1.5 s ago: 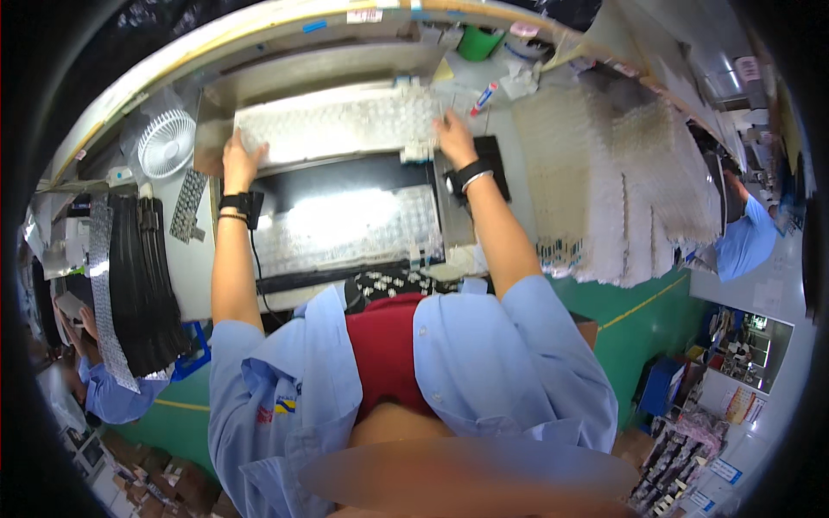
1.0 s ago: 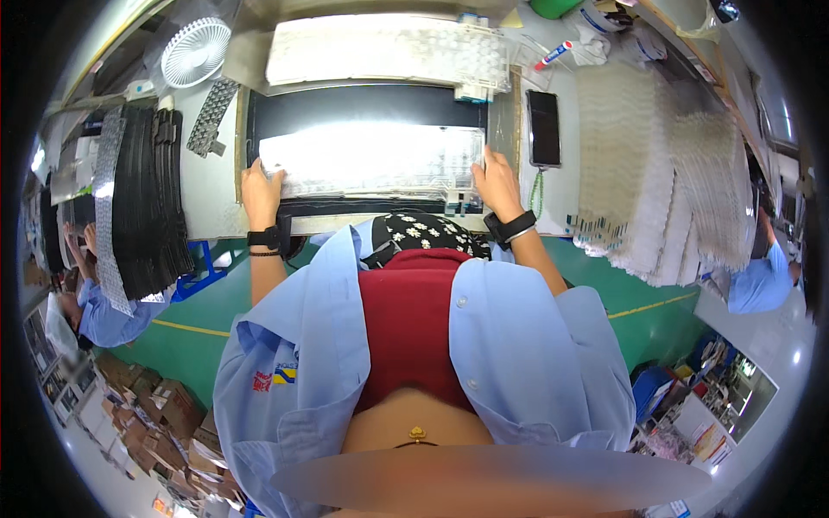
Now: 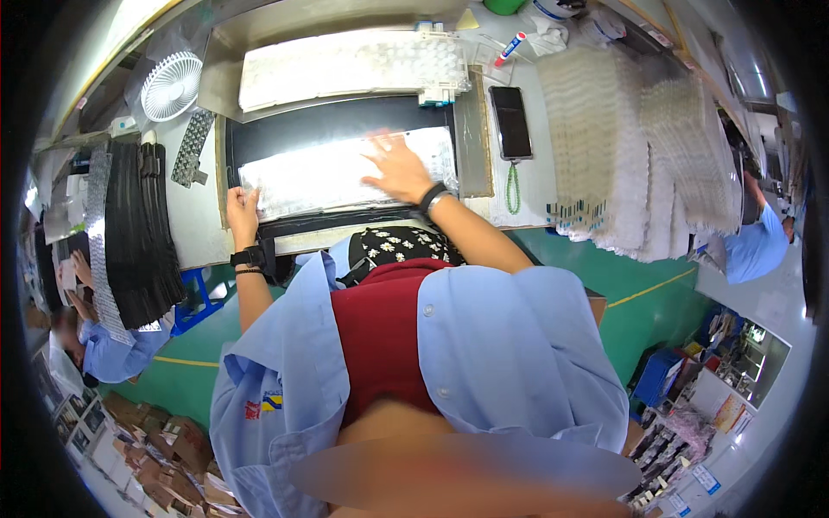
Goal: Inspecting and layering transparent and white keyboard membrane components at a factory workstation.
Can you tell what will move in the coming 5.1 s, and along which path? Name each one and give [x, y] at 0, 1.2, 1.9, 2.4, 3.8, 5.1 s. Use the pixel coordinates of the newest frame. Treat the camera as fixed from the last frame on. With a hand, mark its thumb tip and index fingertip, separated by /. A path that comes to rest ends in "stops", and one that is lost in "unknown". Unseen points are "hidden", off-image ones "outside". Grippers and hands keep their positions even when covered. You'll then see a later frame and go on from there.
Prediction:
transparent keyboard membrane sheet: [347, 172] [367, 141] [392, 146] [378, 142] [357, 68] [349, 60]
transparent keyboard membrane sheet: hidden hidden hidden hidden [352, 181] [348, 164]
left hand: [254, 190]/[246, 192] [230, 185]/[229, 172] [253, 174]/[245, 181] [229, 171]/[222, 169] [243, 96]/[253, 80] [232, 185]/[232, 182]
right hand: [364, 179]/[360, 150] [528, 125]/[524, 107] [567, 135]/[566, 131] [554, 136]/[551, 129] [477, 75]/[462, 64] [469, 159]/[472, 141]

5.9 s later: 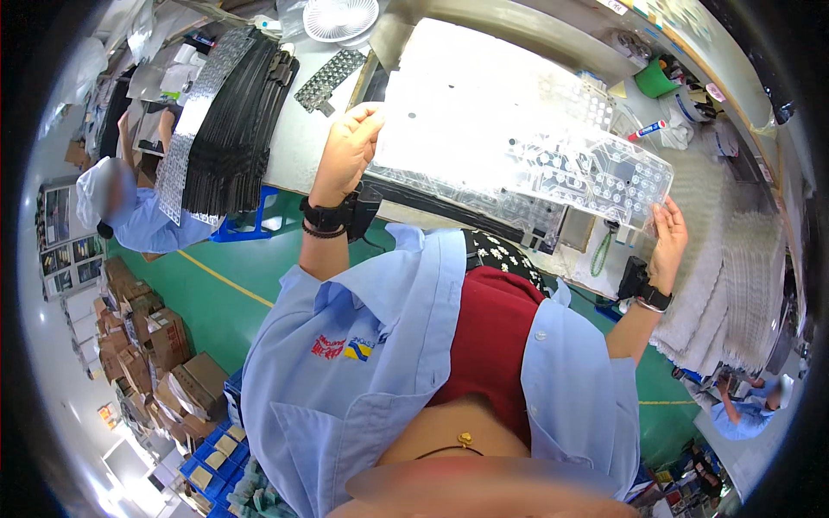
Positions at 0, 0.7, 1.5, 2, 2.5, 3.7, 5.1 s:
transparent keyboard membrane sheet: [521, 146] [526, 175] [527, 156] [522, 154] [515, 155] [523, 81] [519, 83]
left hand: [382, 115]/[393, 110] [395, 126]/[390, 125] [374, 108]/[376, 105] [348, 100]/[349, 96] [345, 102]/[346, 97] [408, 41]/[405, 40] [429, 54]/[409, 43]
right hand: [658, 209]/[661, 195] [671, 232]/[674, 226] [670, 226]/[671, 219] [654, 218]/[657, 210] [638, 207]/[641, 202] [611, 145]/[620, 139] [600, 127]/[612, 119]

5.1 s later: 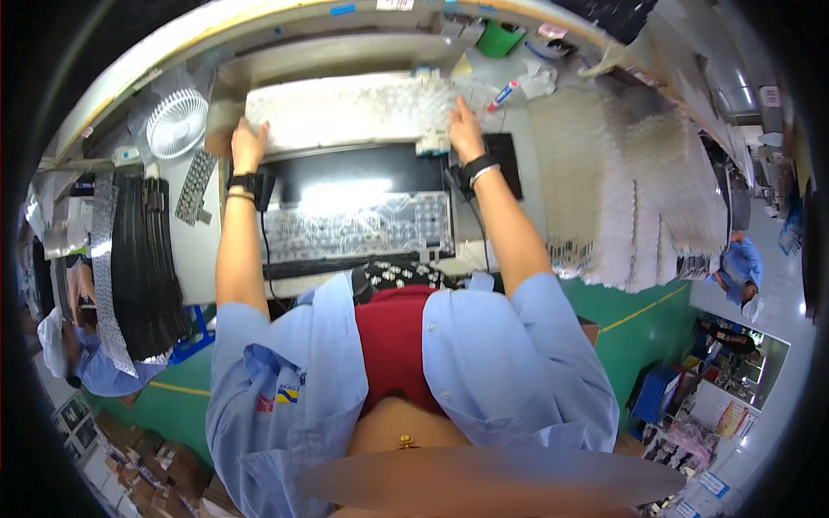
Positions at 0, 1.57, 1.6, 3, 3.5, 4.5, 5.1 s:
transparent keyboard membrane sheet: [356, 225] [339, 204] [337, 204] [359, 193] [350, 202] [349, 119] [345, 110]
left hand: [266, 124]/[245, 120] [222, 225]/[221, 219] [217, 225]/[217, 219] [240, 224]/[233, 225] [208, 232]/[202, 233] [226, 142]/[232, 129] [252, 127]/[234, 125]
right hand: [451, 110]/[461, 95] [454, 194]/[453, 179] [455, 191]/[454, 176] [542, 169]/[551, 159] [524, 169]/[526, 164] [471, 112]/[459, 106] [453, 102]/[455, 86]

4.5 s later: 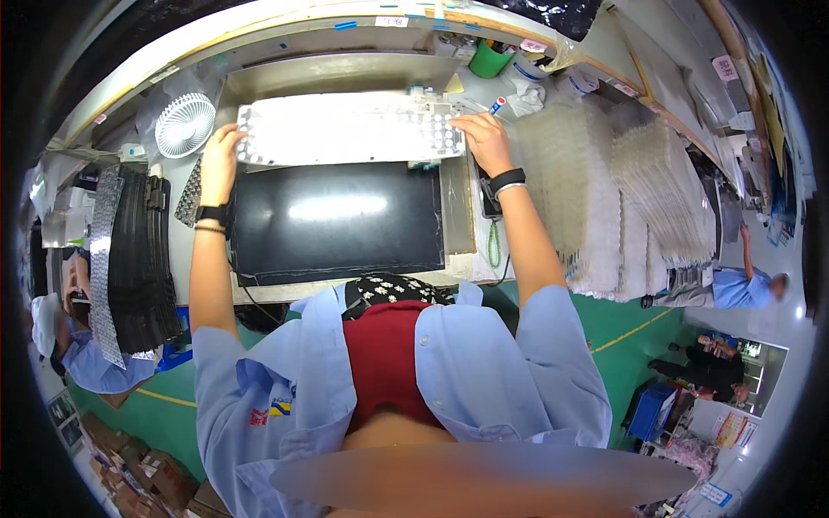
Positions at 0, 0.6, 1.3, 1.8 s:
left hand: [232, 144]/[239, 133] [258, 134]/[241, 131] [288, 164]/[285, 142] [281, 162]/[275, 139]
right hand: [465, 130]/[454, 124] [448, 121]/[452, 107] [667, 416]/[652, 438] [644, 462]/[653, 466]

